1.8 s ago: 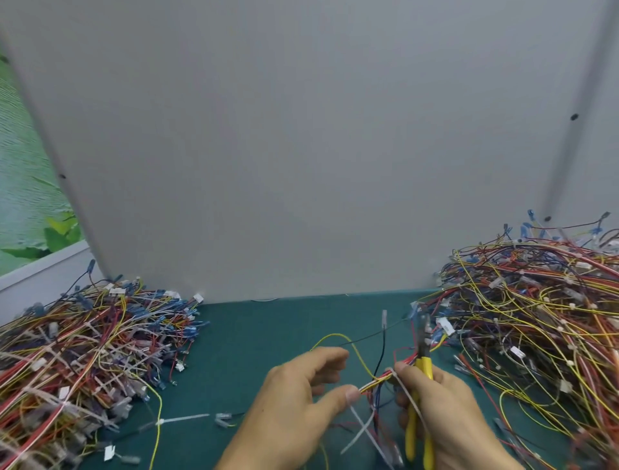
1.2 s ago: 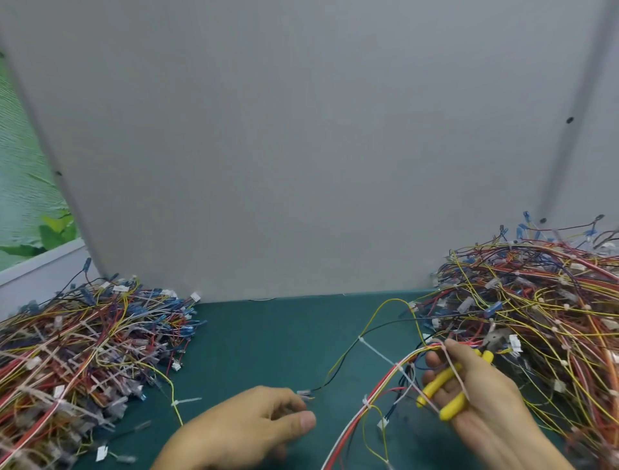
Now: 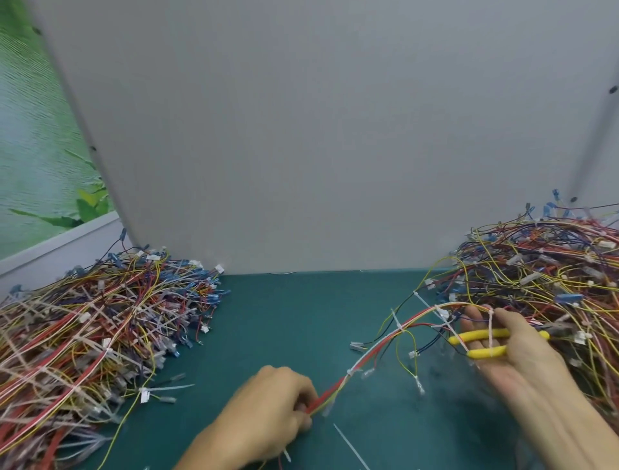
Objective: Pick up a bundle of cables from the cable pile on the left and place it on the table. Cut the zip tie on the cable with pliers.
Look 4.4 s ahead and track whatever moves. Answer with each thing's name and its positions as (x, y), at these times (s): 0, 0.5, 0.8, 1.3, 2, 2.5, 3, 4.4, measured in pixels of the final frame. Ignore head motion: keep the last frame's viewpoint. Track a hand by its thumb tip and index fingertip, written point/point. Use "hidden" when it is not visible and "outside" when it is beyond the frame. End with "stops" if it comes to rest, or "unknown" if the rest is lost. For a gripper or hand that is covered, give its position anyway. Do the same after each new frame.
yellow-handled cutting pliers: (499, 339) (494, 312) (456, 328) (444, 344) (425, 351) (428, 339) (441, 342) (445, 358)
zip-tied bundle of red and yellow cables: (368, 359) (352, 370) (346, 409) (333, 410) (340, 457) (354, 452) (342, 421) (355, 420)
left hand: (308, 417)/(317, 401) (276, 320)/(293, 313) (292, 376)/(301, 350) (255, 354)/(218, 320) (275, 352)/(275, 342) (284, 359)/(279, 348) (266, 349)/(263, 338) (365, 404)/(369, 392)
right hand: (484, 305)/(481, 308) (459, 305)/(464, 313) (430, 329)/(451, 345) (415, 342)/(445, 363) (411, 357)/(434, 371) (420, 347)/(430, 349) (430, 341)/(439, 348) (427, 356)/(454, 360)

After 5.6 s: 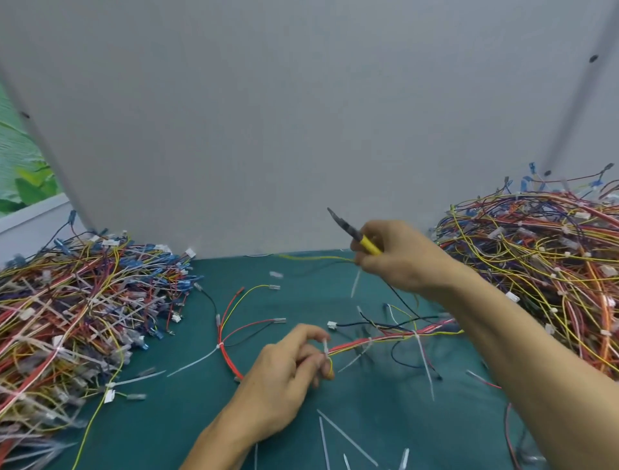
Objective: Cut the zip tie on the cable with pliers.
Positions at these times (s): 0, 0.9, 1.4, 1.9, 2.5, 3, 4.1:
yellow-handled cutting pliers: (368, 244) (387, 278) (367, 350) (364, 364) (454, 266) (447, 328) (404, 356)
zip-tied bundle of red and yellow cables: (334, 352) (332, 362) (322, 353) (325, 378) (316, 378) (314, 385) (300, 383)
white zip tie tails: hidden hidden hidden hidden (410, 408) (406, 408) (408, 421)
left hand: (320, 355)/(331, 349) (327, 363)/(333, 369) (315, 350)/(330, 356) (322, 376)/(331, 372) (298, 388)/(325, 351) (349, 406)/(359, 391) (382, 390)/(392, 383)
right hand: (357, 256)/(352, 253) (364, 294)/(373, 271) (382, 345)/(366, 341) (356, 382)/(357, 355) (425, 266)/(423, 275) (428, 350)/(432, 331) (401, 360)/(409, 355)

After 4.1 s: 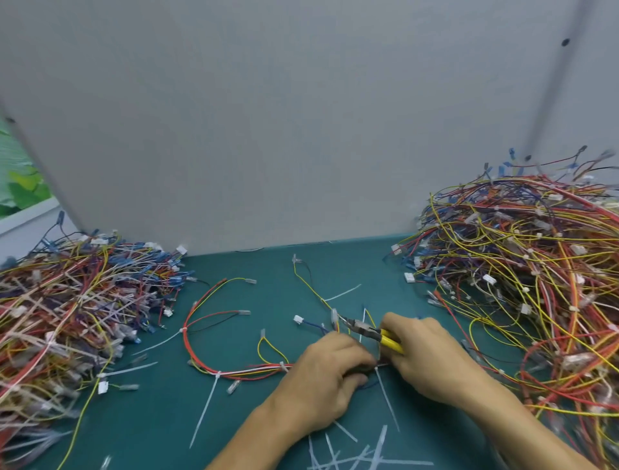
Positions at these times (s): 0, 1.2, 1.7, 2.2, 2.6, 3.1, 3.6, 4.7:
yellow-handled cutting pliers: (385, 339) (389, 341) (393, 334) (415, 366) (411, 368) (411, 366) (411, 370) (348, 353)
zip-tied bundle of red and yellow cables: (285, 368) (286, 376) (279, 382) (279, 384) (279, 384) (279, 385) (279, 385) (300, 381)
white zip tie tails: (388, 399) hidden (357, 351) (359, 355) (361, 356) (361, 357) (361, 356) hidden
left hand: (362, 371)/(373, 364) (376, 372)/(374, 374) (351, 347)/(358, 353) (350, 347)/(359, 353) (355, 349)/(362, 356) (354, 348)/(361, 356) (356, 349)/(362, 357) (320, 360)/(310, 340)
right hand: (382, 343)/(390, 337) (384, 359)/(390, 350) (377, 343)/(386, 335) (423, 357)/(421, 350) (419, 359)/(417, 351) (426, 359)/(416, 354) (428, 365)/(423, 362) (345, 384)/(357, 348)

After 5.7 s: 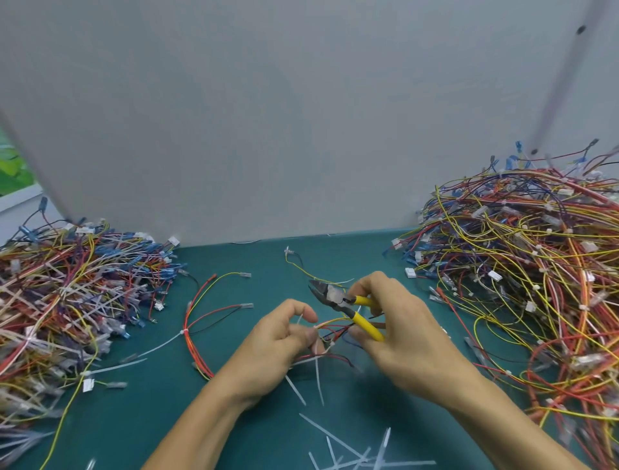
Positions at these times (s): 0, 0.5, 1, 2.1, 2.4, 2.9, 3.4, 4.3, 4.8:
yellow-handled cutting pliers: (357, 313) (343, 336) (358, 323) (358, 333) (379, 313) (384, 353) (382, 355) (378, 359) (355, 348)
zip-tied bundle of red and yellow cables: (300, 359) (295, 362) (309, 350) (309, 374) (305, 379) (304, 383) (304, 382) (305, 382) (306, 387)
white zip tie tails: hidden hidden hidden (323, 325) (313, 325) (315, 325) (315, 326) (313, 326) (297, 311)
left hand: (317, 327)/(314, 323) (317, 336)/(322, 328) (332, 349)/(328, 327) (339, 339)/(329, 358) (325, 338)/(326, 337) (328, 340)/(330, 343) (328, 341)/(330, 344) (326, 337)/(326, 340) (299, 328)/(305, 327)
right hand: (349, 328)/(351, 299) (350, 349)/(341, 325) (363, 342)/(359, 325) (339, 356)/(363, 333) (371, 327)/(365, 303) (399, 348)/(368, 334) (394, 352)/(364, 340) (380, 372)/(379, 350) (360, 357)/(353, 339)

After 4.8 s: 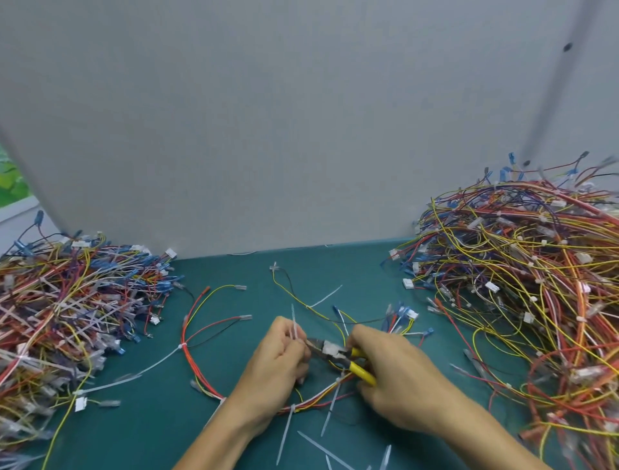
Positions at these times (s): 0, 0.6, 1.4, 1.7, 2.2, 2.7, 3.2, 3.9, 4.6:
yellow-handled cutting pliers: (353, 362) (357, 360) (360, 342) (367, 344) (381, 376) (373, 381) (372, 383) (378, 356) (361, 380)
zip-tied bundle of red and yellow cables: (304, 404) (303, 403) (313, 400) (306, 411) (303, 412) (303, 416) (303, 418) (297, 399) (293, 397)
white zip tie tails: (294, 325) (289, 332) (318, 368) (321, 356) (323, 350) (324, 351) (323, 349) (255, 301) (296, 365)
left hand: (297, 343)/(302, 342) (311, 359)/(304, 345) (341, 359)/(341, 358) (334, 355)/(334, 373) (330, 347)/(334, 375) (331, 349)/(334, 373) (331, 348)/(335, 370) (262, 320)/(276, 316) (309, 374)/(303, 385)
right hand: (359, 372)/(351, 353) (374, 376)/(363, 357) (353, 360)/(362, 350) (351, 362)/(351, 340) (400, 364)/(384, 353) (388, 366)/(377, 357) (393, 366)/(375, 358) (389, 367)/(382, 347) (368, 363)/(358, 352)

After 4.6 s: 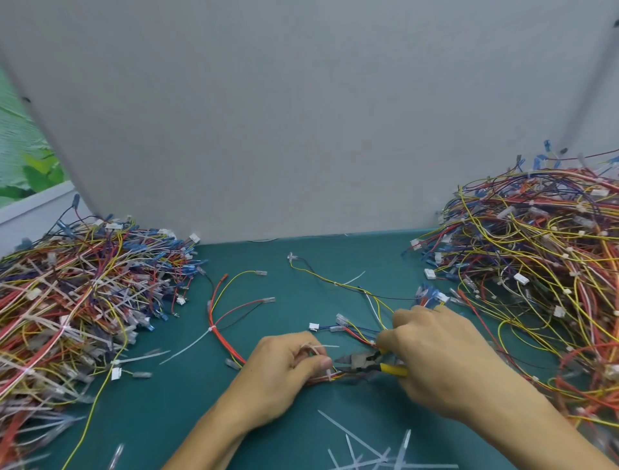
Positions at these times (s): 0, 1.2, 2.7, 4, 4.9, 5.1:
yellow-handled cutting pliers: (381, 365) (366, 376) (363, 366) (389, 340) (347, 392) (346, 392)
zip-tied bundle of red and yellow cables: (314, 378) (315, 382) (317, 380) (347, 391) (311, 388) (310, 389)
white zip tie tails: (317, 348) (318, 346) (282, 313) (294, 358) (295, 345) (296, 345)
left hand: (329, 356)/(324, 367) (329, 355)/(321, 368) (294, 319)/(298, 342) (308, 369)/(300, 379) (302, 358)/(298, 371) (302, 359)/(298, 372)
right hand: (389, 349)/(379, 338) (381, 363)/(376, 359) (367, 369)/(372, 355) (388, 362)/(393, 341) (352, 390)/(359, 380) (354, 386)/(357, 379)

